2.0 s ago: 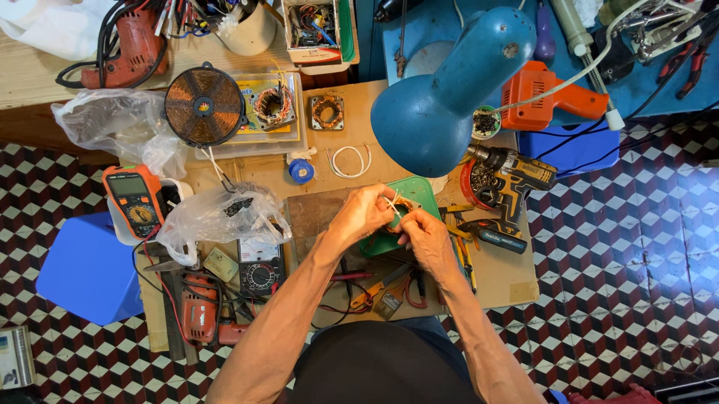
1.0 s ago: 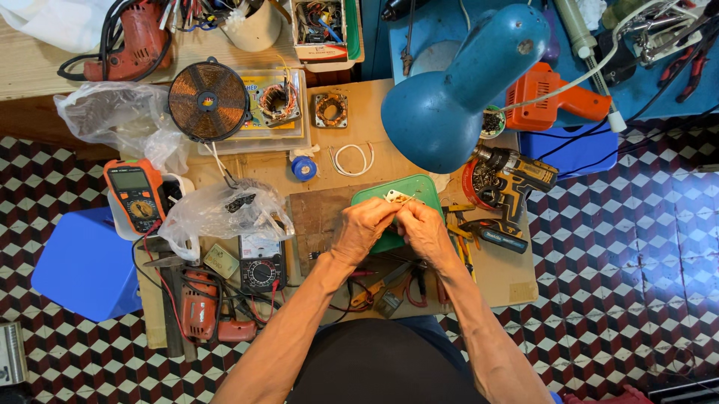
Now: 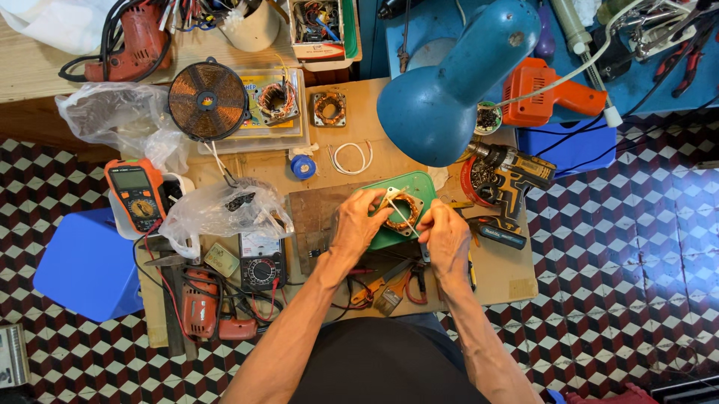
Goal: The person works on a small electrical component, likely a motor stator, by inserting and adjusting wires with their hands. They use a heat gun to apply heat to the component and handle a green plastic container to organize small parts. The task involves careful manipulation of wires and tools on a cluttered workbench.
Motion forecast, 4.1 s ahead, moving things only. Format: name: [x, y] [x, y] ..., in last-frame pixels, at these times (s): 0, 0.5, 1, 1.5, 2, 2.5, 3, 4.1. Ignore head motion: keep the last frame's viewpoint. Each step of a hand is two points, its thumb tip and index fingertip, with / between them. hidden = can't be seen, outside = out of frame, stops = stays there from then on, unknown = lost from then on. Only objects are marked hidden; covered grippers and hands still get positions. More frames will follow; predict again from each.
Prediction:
left hand: [390, 210]/[383, 190] [384, 204]/[386, 194] [383, 202]/[386, 194] [383, 203]/[386, 193] [385, 202]/[389, 193] [386, 202]/[389, 195] [389, 201]/[395, 192] [395, 206]/[397, 195]
right hand: [433, 203]/[420, 220] [395, 214]/[393, 222] [394, 215]/[392, 221] [393, 216]/[390, 222] [394, 215]/[390, 221] [395, 215]/[390, 219] [400, 215]/[393, 215] [404, 212]/[396, 220]

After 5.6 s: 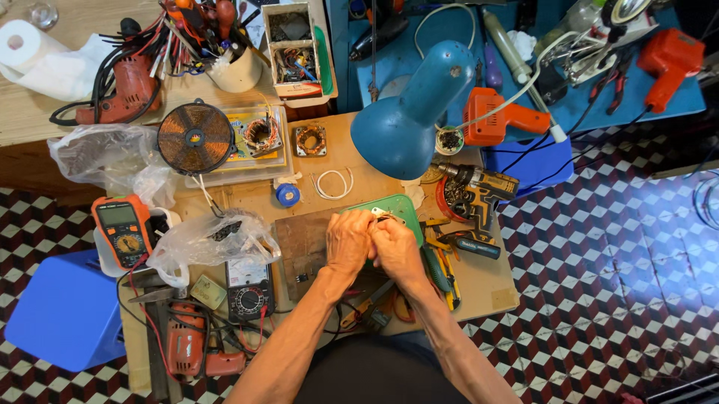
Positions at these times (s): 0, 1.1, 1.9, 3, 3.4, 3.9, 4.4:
copper-wound motor stator with white-sleeved leads: [382, 224] [398, 228] [394, 229] [391, 230] stops
left hand: [372, 224]/[371, 222] [383, 213]/[378, 214] [380, 217]/[379, 216] [384, 215]/[385, 213] [376, 207]/[376, 210] [380, 207]/[378, 211] [366, 211]/[365, 207]
right hand: [376, 231]/[370, 238] [413, 205]/[407, 199] [406, 203]/[402, 194] [410, 207]/[405, 202] [411, 206]/[405, 201] [420, 198]/[415, 193] [391, 211]/[392, 208]

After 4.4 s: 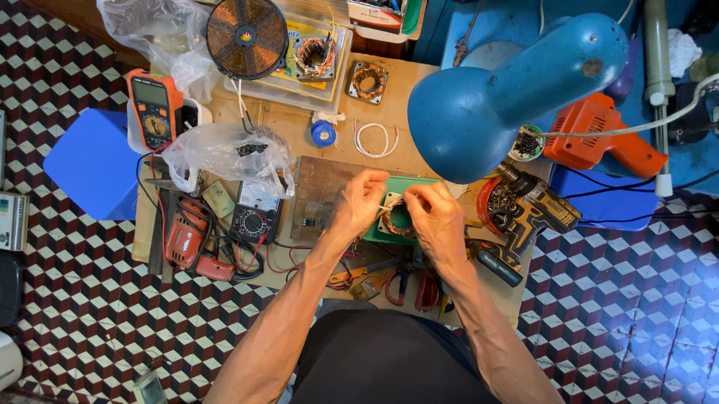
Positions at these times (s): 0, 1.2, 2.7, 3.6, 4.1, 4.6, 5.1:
left hand: [383, 183]/[385, 177] [404, 199]/[399, 192] [402, 202]/[398, 196] [398, 189]/[398, 186] stops
right hand: [407, 196]/[411, 192] [420, 199]/[419, 197] [421, 196]/[421, 199] [403, 175]/[408, 181] [407, 176]/[404, 174] [406, 182]/[404, 178] [406, 185]/[405, 163]

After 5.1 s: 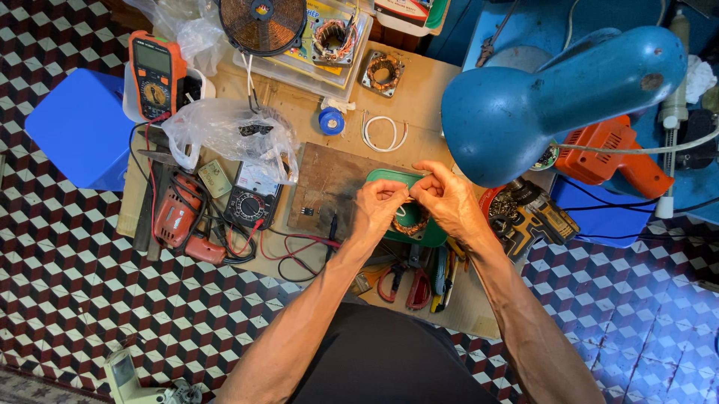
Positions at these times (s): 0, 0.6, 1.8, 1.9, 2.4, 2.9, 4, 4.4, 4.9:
left hand: [404, 192]/[403, 189] [405, 188]/[402, 190] [404, 198]/[393, 186] [405, 197]/[399, 189] [402, 186]/[397, 187] [393, 178]/[402, 194] [407, 197]/[404, 195] [403, 192]/[399, 187] [431, 280]/[384, 202]
right hand: [415, 190]/[415, 167] [414, 193]/[413, 175] [417, 193]/[415, 176] [418, 192]/[413, 176] [417, 192]/[413, 177] [417, 193]/[415, 176] [416, 192]/[416, 171] [451, 187]/[451, 177] [437, 244]/[434, 223]

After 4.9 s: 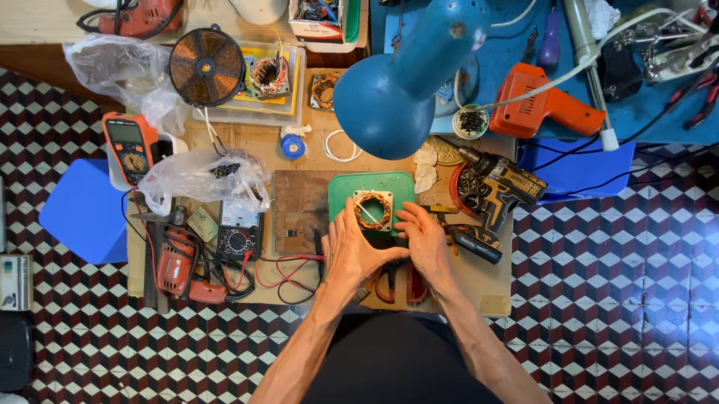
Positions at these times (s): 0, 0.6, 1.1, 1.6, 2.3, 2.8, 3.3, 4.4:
copper-wound motor stator with white-sleeved leads: [373, 210] [368, 206] [356, 203] [340, 209] [338, 211] [345, 211] [365, 215] [373, 211]
left hand: [407, 254]/[347, 194] [366, 217]/[373, 211] [337, 214]/[361, 203] [306, 214]/[361, 204] [301, 213]/[353, 204] [307, 216]/[351, 205] [375, 235]/[348, 194] [371, 191]/[366, 188]
right hand: [411, 223]/[406, 205] [407, 211]/[404, 188] [365, 223]/[366, 213] [373, 217]/[383, 184] [377, 217]/[382, 182] [375, 223]/[369, 193] [422, 221]/[429, 198] [391, 184]/[386, 181]

